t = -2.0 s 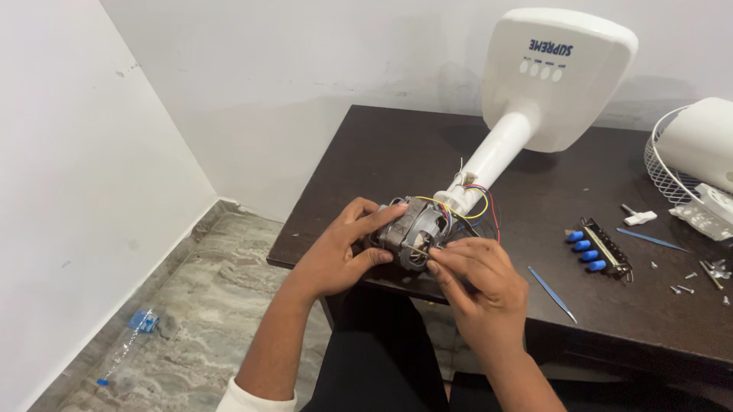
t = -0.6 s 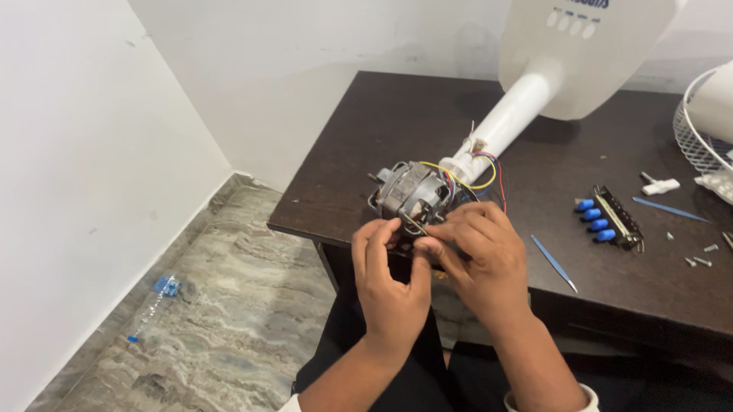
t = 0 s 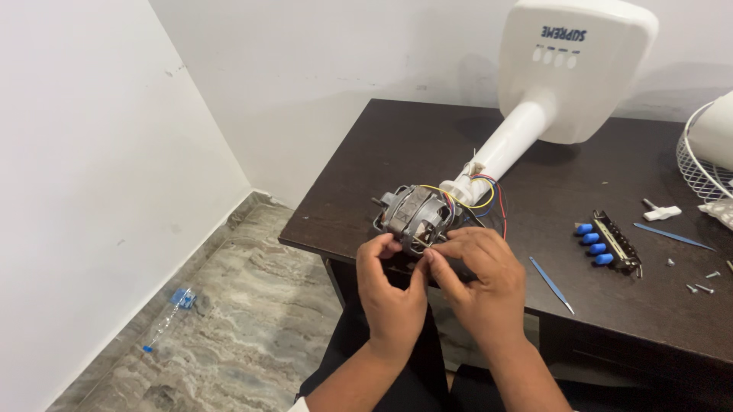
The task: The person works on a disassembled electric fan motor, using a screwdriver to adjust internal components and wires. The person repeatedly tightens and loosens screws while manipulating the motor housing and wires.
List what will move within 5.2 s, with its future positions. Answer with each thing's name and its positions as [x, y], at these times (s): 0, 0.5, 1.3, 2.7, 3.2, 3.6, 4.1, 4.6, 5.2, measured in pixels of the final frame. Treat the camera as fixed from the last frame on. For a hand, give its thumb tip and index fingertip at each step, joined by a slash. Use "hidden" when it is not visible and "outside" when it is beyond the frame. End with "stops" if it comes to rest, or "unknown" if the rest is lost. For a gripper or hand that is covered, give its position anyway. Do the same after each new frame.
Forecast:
metal fan motor on white stand: [415, 219] [415, 224] [419, 226] [420, 228] [419, 227] [420, 226] [423, 228] stops
left hand: [429, 255]/[393, 235] [394, 256]/[438, 196] [407, 267]/[449, 203] [409, 268]/[454, 205] [407, 269]/[453, 206] [410, 267]/[453, 206] [409, 268]/[456, 205] [411, 268]/[457, 203] [413, 266]/[453, 199]
right hand: [431, 255]/[438, 249] [440, 249]/[447, 245] [437, 255]/[445, 247] [439, 257]/[446, 251] [439, 258]/[446, 251] [441, 260]/[446, 251] [437, 255]/[450, 253] [440, 249]/[449, 250] [449, 253]/[448, 241]

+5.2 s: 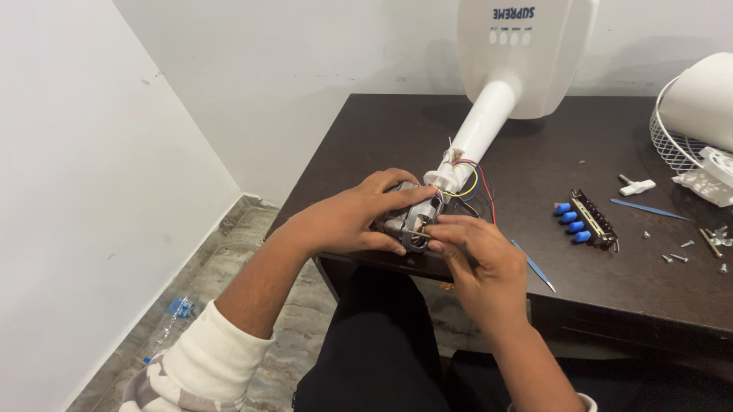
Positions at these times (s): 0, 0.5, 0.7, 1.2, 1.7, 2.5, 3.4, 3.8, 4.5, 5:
long brass bolt: [419, 235] [418, 235] [418, 235] [417, 233] [422, 236] [421, 235] [422, 235] [426, 239] [433, 236] [438, 235]
left hand: [398, 257]/[434, 189] [399, 258]/[435, 191] [398, 257]/[434, 191] [400, 258]/[434, 191] [397, 257]/[429, 190] [399, 258]/[432, 191] [403, 253]/[398, 182] [406, 245]/[386, 173] [414, 246]/[397, 182] [407, 240]/[394, 183]
right hand: [433, 242]/[431, 230] [426, 234]/[438, 248] [427, 241]/[438, 239] [428, 239]/[438, 235] [430, 246]/[440, 237] [430, 234]/[438, 232] [434, 238]/[439, 237] [433, 245]/[439, 235] [445, 229]/[445, 246] [527, 267]/[546, 264]

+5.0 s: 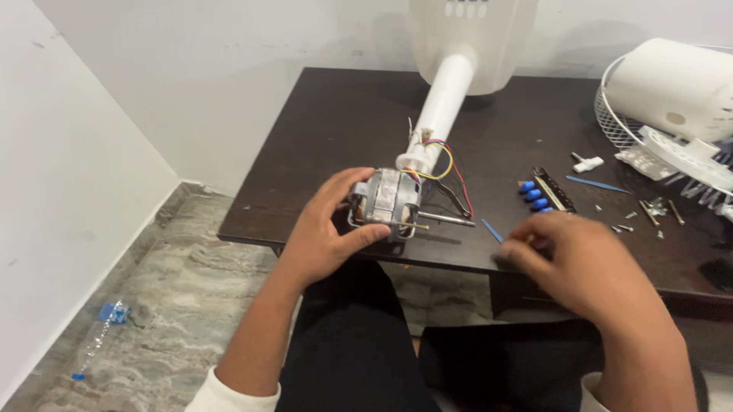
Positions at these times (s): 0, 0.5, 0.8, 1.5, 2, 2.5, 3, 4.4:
thin blue pry tool: [495, 233] [505, 267] [498, 241] [476, 239] [464, 226] [455, 238] [459, 233] [453, 230]
right hand: [502, 250]/[518, 246] [506, 274]/[510, 261] [500, 248]/[502, 239] [481, 248]/[484, 238] [474, 219]/[472, 218] [462, 228]/[465, 214] [457, 241]/[456, 228] [451, 233]/[441, 222]

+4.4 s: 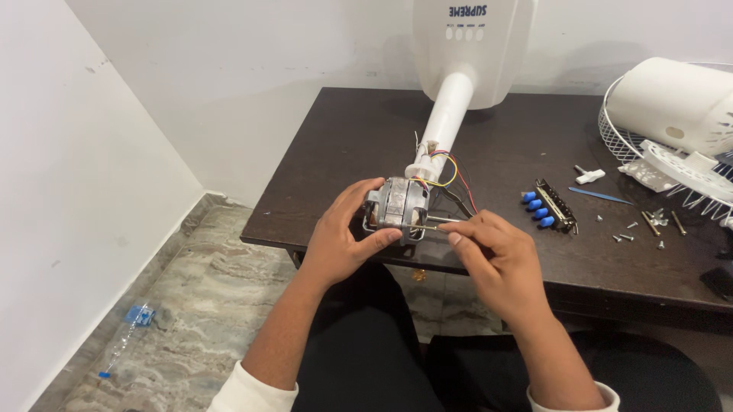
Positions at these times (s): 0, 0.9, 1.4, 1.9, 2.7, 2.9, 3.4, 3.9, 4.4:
thin blue pry tool: [454, 232] [452, 233] [451, 232] [456, 237] [468, 240] [479, 245] [478, 241] [482, 250] [463, 239]
left hand: [401, 234]/[379, 181] [402, 236]/[379, 181] [404, 237]/[381, 179] [399, 239]/[383, 179] [402, 241]/[390, 184] [402, 241]/[389, 184] [400, 237]/[386, 193] stops
right hand: [455, 238]/[445, 227] [455, 242]/[449, 226] [455, 235]/[444, 234] [455, 245]/[450, 233] [465, 242]/[465, 234] [464, 246]/[465, 237] [455, 238]/[450, 228] [460, 245]/[461, 238] [461, 235]/[457, 237]

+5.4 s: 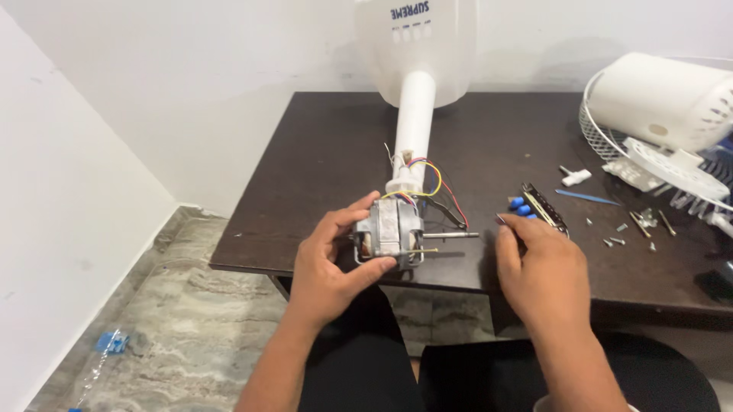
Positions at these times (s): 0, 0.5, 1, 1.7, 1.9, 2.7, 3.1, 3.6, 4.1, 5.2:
thin blue pry tool: [502, 221] hidden hidden [491, 251] stops
left hand: [389, 262]/[370, 216] [396, 270]/[370, 195] [386, 269]/[376, 220] [389, 269]/[372, 223] [389, 266]/[370, 222] [390, 271]/[368, 230] [390, 274]/[367, 231] [392, 272]/[368, 226] [395, 266]/[378, 206] [391, 270]/[380, 210]
right hand: [501, 226]/[503, 214] [480, 248]/[481, 233] [441, 258]/[443, 245] [446, 247]/[442, 269] [438, 259]/[441, 256] [440, 260]/[437, 267] [448, 261]/[447, 259] [441, 242]/[441, 269] [436, 266]/[436, 258] [429, 250]/[431, 274]

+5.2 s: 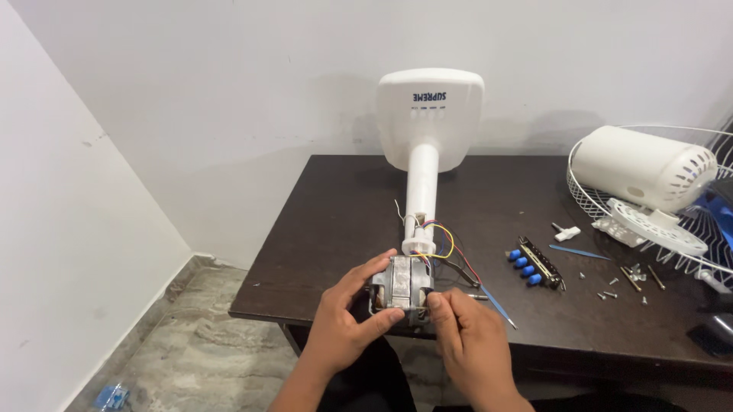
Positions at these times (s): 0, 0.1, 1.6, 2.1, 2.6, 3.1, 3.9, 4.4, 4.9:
left hand: [400, 315]/[389, 259] [400, 314]/[389, 260] [413, 317]/[396, 258] [409, 314]/[391, 258] [408, 317]/[390, 259] [410, 316]/[392, 259] stops
right hand: [434, 297]/[436, 321] [437, 292]/[436, 329] [442, 299]/[447, 330] [442, 304]/[444, 303] [447, 303]/[449, 306] [444, 293]/[447, 326] [435, 310]/[441, 306] [437, 293]/[447, 312] [437, 287]/[445, 315]

